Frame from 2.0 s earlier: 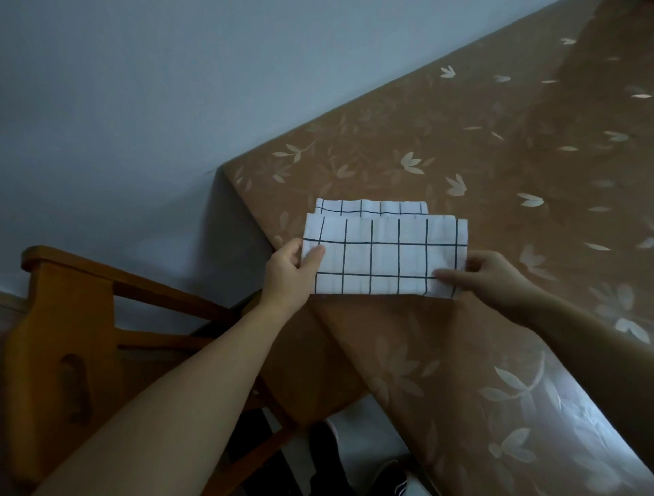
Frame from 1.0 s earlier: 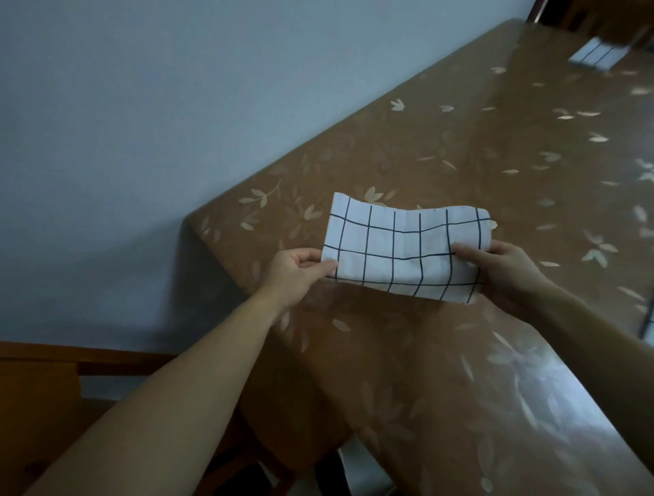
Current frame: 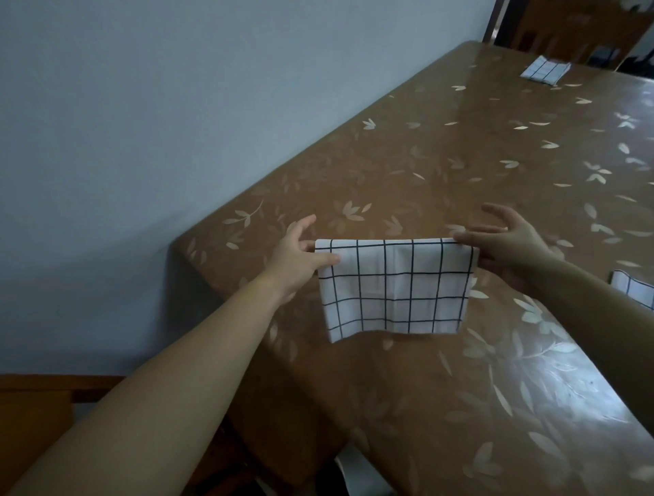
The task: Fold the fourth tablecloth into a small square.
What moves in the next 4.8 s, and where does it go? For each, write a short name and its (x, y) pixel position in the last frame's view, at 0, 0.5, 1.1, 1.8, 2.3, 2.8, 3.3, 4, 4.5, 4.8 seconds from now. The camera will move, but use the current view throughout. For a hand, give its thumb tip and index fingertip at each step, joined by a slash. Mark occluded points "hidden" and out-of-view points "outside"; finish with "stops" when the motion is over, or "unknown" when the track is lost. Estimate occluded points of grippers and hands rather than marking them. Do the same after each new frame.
white checked cloth: (395, 285) (389, 260) (376, 272) (395, 278) (396, 262) (394, 276) (405, 255) (387, 255) (386, 273) (376, 285)
left hand: (340, 256)/(315, 217) (332, 236)/(331, 222) (375, 217)/(374, 216) (345, 229)/(362, 247) (353, 247)/(354, 233) (355, 269)/(359, 246) (335, 214)/(357, 238) (345, 267)/(353, 238) (342, 293)/(346, 247) (335, 304)/(326, 248)
right hand: (454, 238)/(478, 207) (459, 248)/(457, 230) (383, 249)/(386, 256) (430, 220)/(428, 228) (439, 242)/(451, 195) (435, 274)/(425, 263) (456, 231)/(448, 239) (430, 252)/(425, 255) (430, 243)/(423, 249) (417, 257)/(413, 265)

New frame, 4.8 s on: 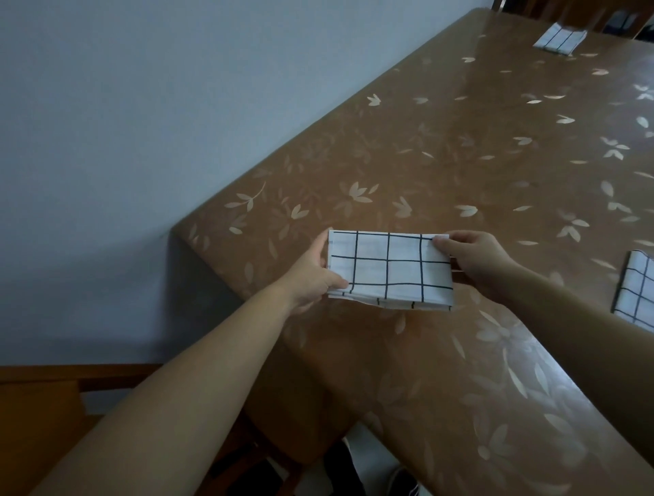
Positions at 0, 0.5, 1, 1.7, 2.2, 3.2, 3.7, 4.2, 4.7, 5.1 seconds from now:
white checked cloth: (389, 268) (380, 295) (378, 296) (361, 318) (316, 322) (344, 321) (331, 312) (323, 309) (314, 310) (315, 312)
left hand: (346, 289)/(335, 231) (377, 295)/(375, 261) (376, 308)/(350, 267) (326, 338)/(293, 307) (308, 356)/(309, 361) (364, 377)/(331, 343) (346, 351)/(327, 330) (340, 331)/(315, 318) (344, 335)/(279, 296) (344, 348)/(274, 311)
right hand: (432, 239)/(428, 246) (391, 289)/(391, 263) (403, 293)/(412, 262) (401, 316)/(404, 314) (355, 324)/(347, 316) (396, 341)/(372, 309) (373, 323)/(345, 296) (346, 313)/(324, 282) (316, 306)/(298, 276) (338, 312)/(321, 279)

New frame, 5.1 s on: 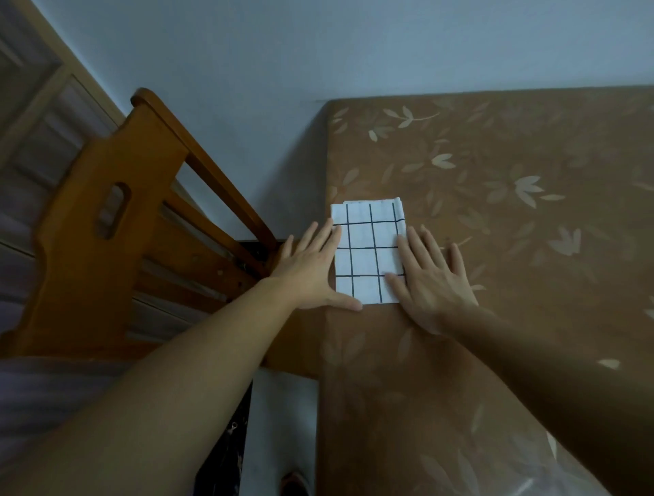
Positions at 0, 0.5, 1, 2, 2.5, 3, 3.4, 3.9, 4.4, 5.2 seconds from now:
left hand: (364, 304)/(339, 221) (362, 304)/(340, 264) outside unknown
right hand: (388, 268)/(402, 230) (471, 298)/(474, 270) outside unknown

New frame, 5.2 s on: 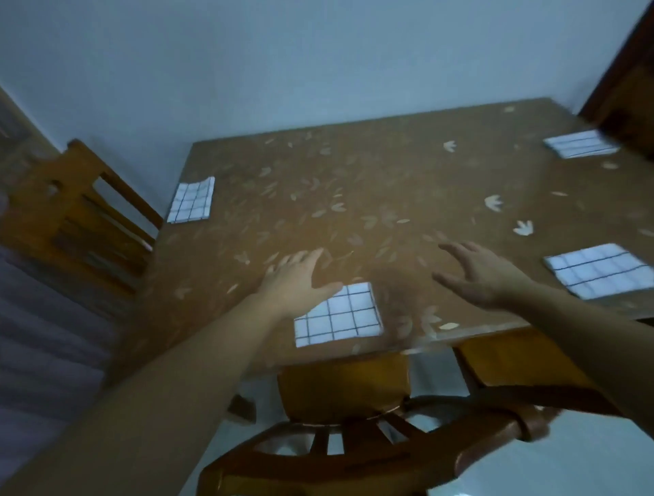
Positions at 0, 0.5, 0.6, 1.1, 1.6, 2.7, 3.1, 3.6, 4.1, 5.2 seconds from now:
white checked cloth: (600, 271) (600, 271) (600, 271) (600, 271) (600, 271) (593, 284) (589, 276) (586, 278) (592, 274) (592, 274)
left hand: (344, 282)/(322, 246) (520, 289)/(479, 259) (584, 320)/(535, 284) (626, 281)/(582, 257) (615, 252)/(582, 247) (543, 262)/(540, 269) (538, 256)/(533, 262) (536, 259)/(529, 264) (611, 224)/(587, 224) outside
right hand: (428, 271)/(437, 240) outside outside outside outside (617, 249)/(616, 258) (615, 245)/(609, 246) (611, 248)/(600, 247) outside outside

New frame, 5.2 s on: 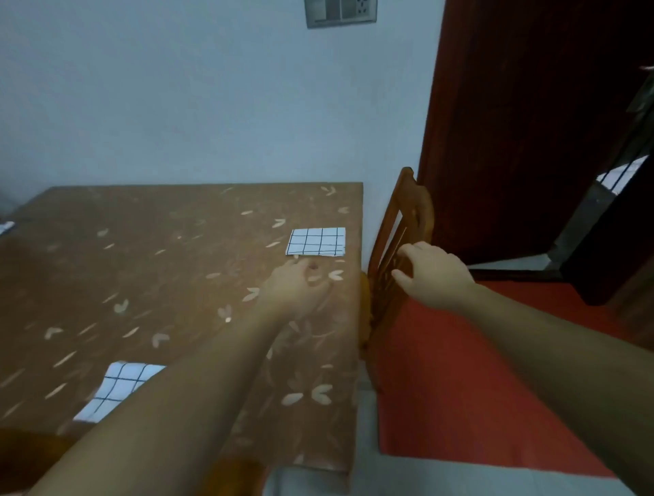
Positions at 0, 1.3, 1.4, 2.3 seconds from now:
left hand: (330, 279)/(315, 264) (320, 235)/(301, 237) (322, 238)/(319, 246) (332, 248)/(338, 246)
right hand: (392, 265)/(398, 246) (333, 214)/(325, 214) (330, 218)/(326, 219) (335, 226)/(339, 222)

